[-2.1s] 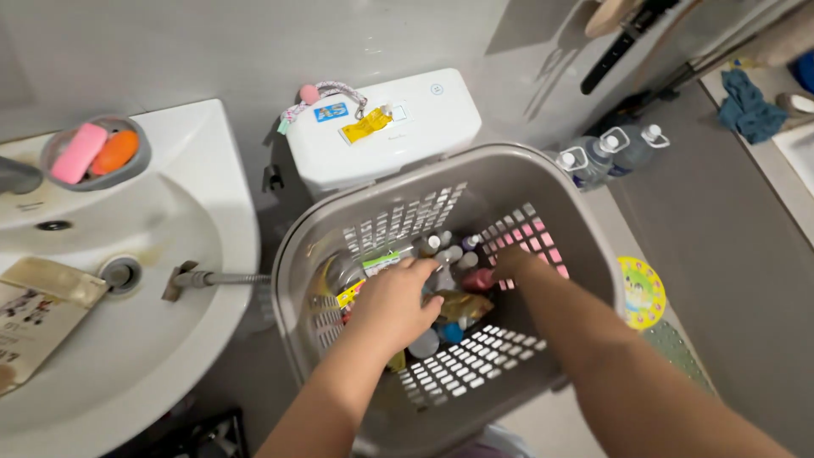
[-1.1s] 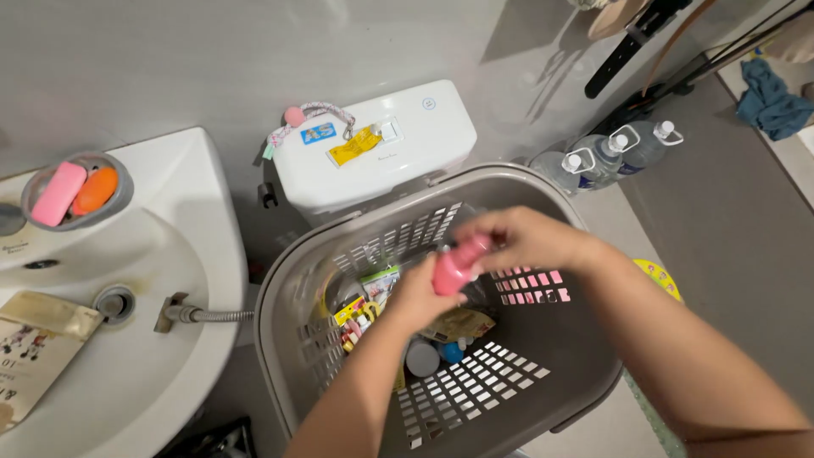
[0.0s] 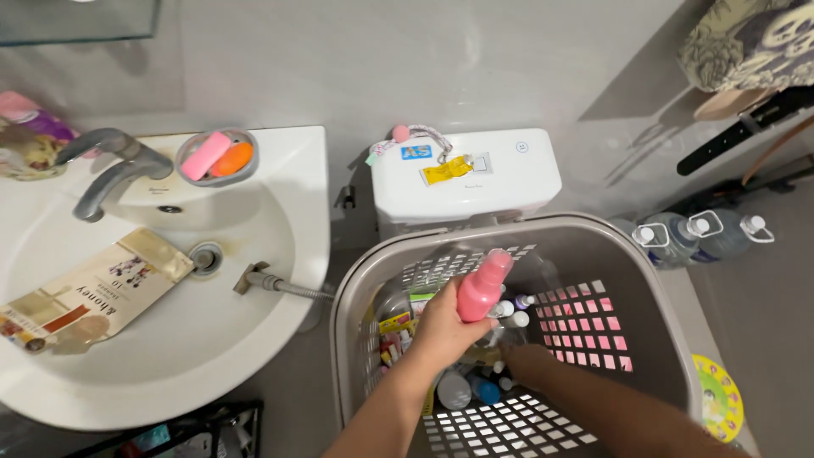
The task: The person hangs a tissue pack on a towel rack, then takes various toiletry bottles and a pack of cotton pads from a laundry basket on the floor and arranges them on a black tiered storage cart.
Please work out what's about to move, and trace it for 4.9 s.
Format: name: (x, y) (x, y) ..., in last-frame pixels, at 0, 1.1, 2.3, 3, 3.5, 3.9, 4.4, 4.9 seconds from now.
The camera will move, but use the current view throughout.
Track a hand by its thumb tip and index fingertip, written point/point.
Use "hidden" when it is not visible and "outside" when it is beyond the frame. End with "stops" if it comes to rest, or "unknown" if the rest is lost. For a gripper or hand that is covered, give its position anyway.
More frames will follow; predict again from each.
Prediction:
pink spray bottle: (482, 286) hidden outside outside outside outside outside outside
small gold spouted refill pouch: (483, 356) outside outside outside outside outside outside outside
left hand: (496, 323)/(474, 281) outside outside outside outside outside outside outside
right hand: (515, 373)/(502, 345) outside outside outside outside outside outside outside

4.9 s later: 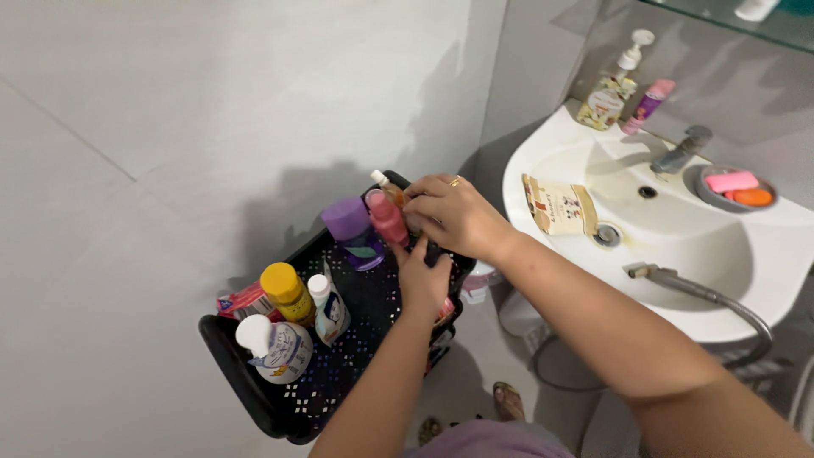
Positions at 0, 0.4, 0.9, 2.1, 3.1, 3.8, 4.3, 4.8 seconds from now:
pink spray bottle: (388, 219) (355, 199) stops
small gold spouted refill pouch: (401, 204) (373, 183) stops
white spray bottle with green label: hidden hidden hidden outside outside outside (551, 308) (327, 287)
small purple spray bottle: hidden hidden hidden hidden hidden outside (631, 323) (348, 258)
left hand: (447, 255)/(426, 228) (439, 254)/(425, 232) outside outside outside outside (564, 361)/(539, 313) (336, 302)/(315, 287)
right hand: (416, 222)/(409, 213) (536, 223)/(526, 208) outside outside outside outside (683, 306)/(673, 275) (349, 245)/(342, 219)

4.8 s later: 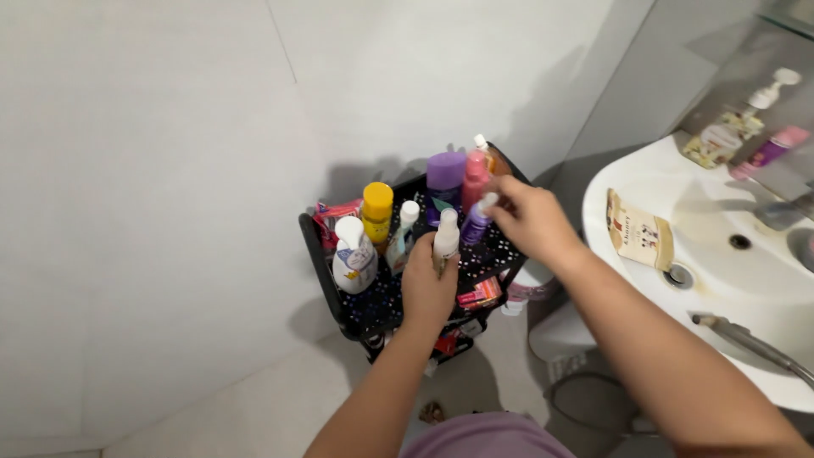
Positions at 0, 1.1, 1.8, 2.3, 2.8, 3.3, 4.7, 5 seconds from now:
white spray bottle with green label: (445, 242) (440, 233) (435, 222) (430, 221) (430, 221) (430, 221) (432, 221) (421, 210)
small purple spray bottle: (478, 221) hidden (451, 218) stops
white and blue spouted refill pouch: (402, 239) (402, 239) (409, 232) (409, 236) (400, 231) (399, 215) (401, 226) (403, 215)
left hand: (457, 256)/(441, 238) (448, 251)/(427, 226) (421, 266)/(406, 242) (419, 269)/(407, 239) (414, 262)/(401, 231) (422, 265)/(404, 233) (418, 261)/(412, 246) (401, 242)/(395, 224)
right hand: (487, 210)/(487, 186) (446, 217)/(433, 205) (436, 210)/(427, 191) (387, 211)/(374, 181) (375, 212)/(361, 189) (428, 206)/(396, 188) (431, 201)/(427, 189) (426, 184)/(421, 180)

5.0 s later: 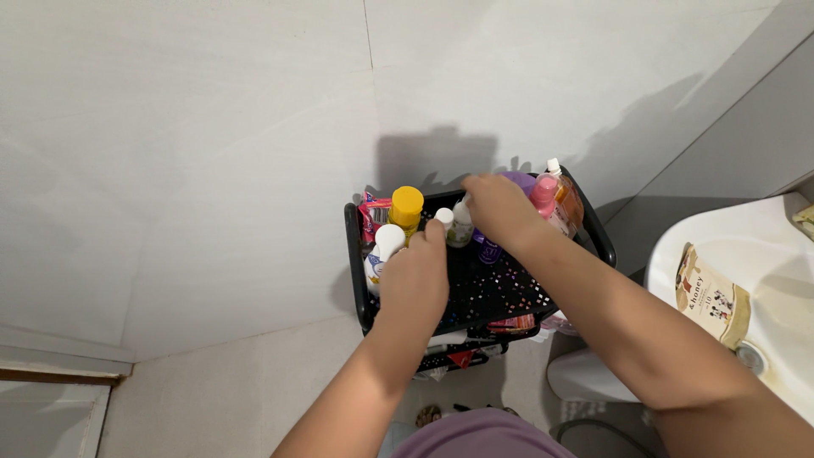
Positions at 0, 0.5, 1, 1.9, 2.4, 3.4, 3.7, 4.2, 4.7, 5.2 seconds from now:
white spray bottle with green label: (460, 224) (439, 206) (435, 211) (440, 217) stops
small purple spray bottle: (490, 249) (490, 249) (490, 249) (481, 230) (461, 223) (463, 216) stops
white and blue spouted refill pouch: (441, 229) (447, 244) (447, 246) (447, 260) (448, 252) stops
dark bottle with wide purple cap: (516, 184) (516, 184) (516, 184) (516, 184) (516, 184) (458, 178) (441, 181) (446, 189) (449, 190) (444, 194)
left hand: (432, 255)/(430, 236) (424, 260)/(428, 249) (426, 256)/(429, 246) (424, 267)/(428, 261) (428, 259)/(430, 247) (399, 190)/(401, 175) (402, 191)/(403, 175) (437, 188)/(436, 167) (441, 194)/(439, 175) (437, 202)/(440, 175)
right hand: (472, 198)/(468, 192) (448, 186)/(436, 176) (442, 211)/(425, 189) (492, 222)/(483, 217) (471, 213)/(453, 204) (465, 184)/(448, 160) (446, 190)/(429, 167) (445, 206)/(435, 178) (446, 211)/(441, 182) (461, 267)/(460, 208)

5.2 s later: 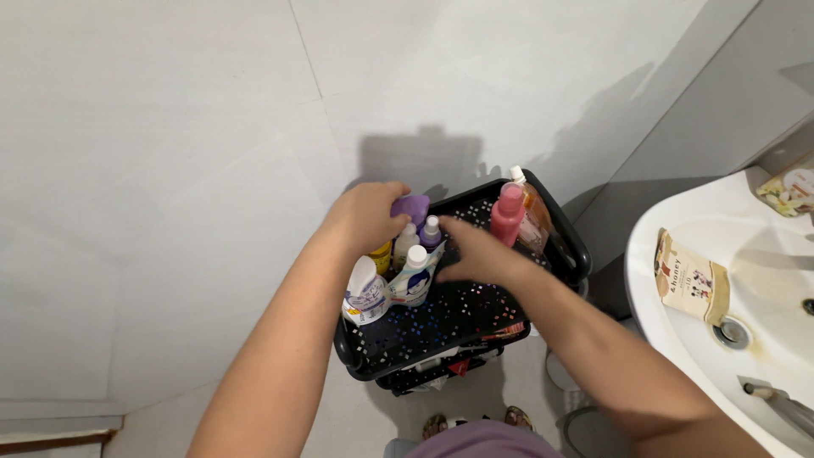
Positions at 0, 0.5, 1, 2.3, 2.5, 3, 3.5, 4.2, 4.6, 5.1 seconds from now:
white and blue spouted refill pouch: (413, 277) (413, 277) (406, 268) (407, 265) (404, 258) stops
left hand: (405, 220)/(405, 191) (443, 335)/(432, 326) (437, 320)/(428, 293) (440, 321)/(430, 299) (445, 322)/(433, 292) outside outside outside outside outside
right hand: (439, 278)/(432, 219) (428, 275)/(424, 229) (432, 251)/(432, 240) (440, 257)/(440, 217) (455, 262)/(462, 213) outside outside outside outside outside

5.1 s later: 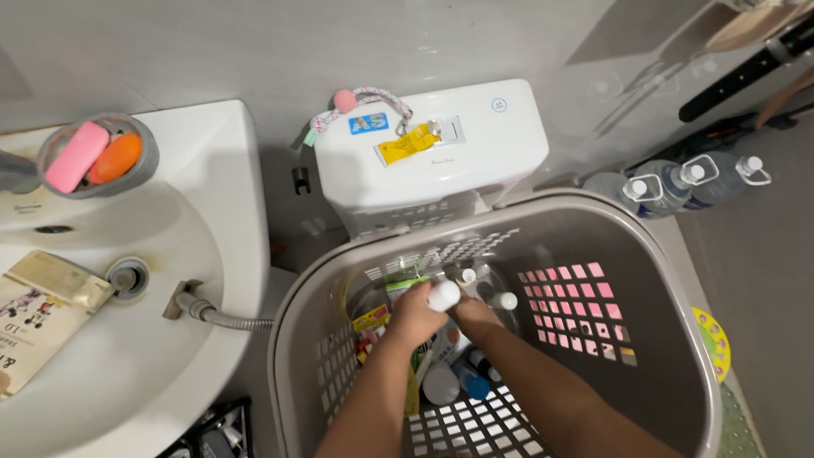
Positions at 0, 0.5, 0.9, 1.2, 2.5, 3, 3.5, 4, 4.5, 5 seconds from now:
white roll-on deodorant: (443, 298) (456, 317) (462, 318) (457, 315) outside outside outside outside outside outside
small pale pink bottle with white cap: hidden (461, 277) (461, 279) (451, 273) outside outside outside outside outside outside
small orange bottle with white cap: (506, 302) (506, 302) hidden hidden outside outside outside outside stops
left hand: (445, 318)/(438, 291) (473, 337)/(467, 297) (478, 341)/(468, 299) (477, 344)/(463, 297) outside outside outside outside outside outside
right hand: (446, 308)/(446, 293) (470, 285)/(458, 268) (465, 294)/(465, 276) (484, 290)/(476, 275) outside outside outside outside outside outside

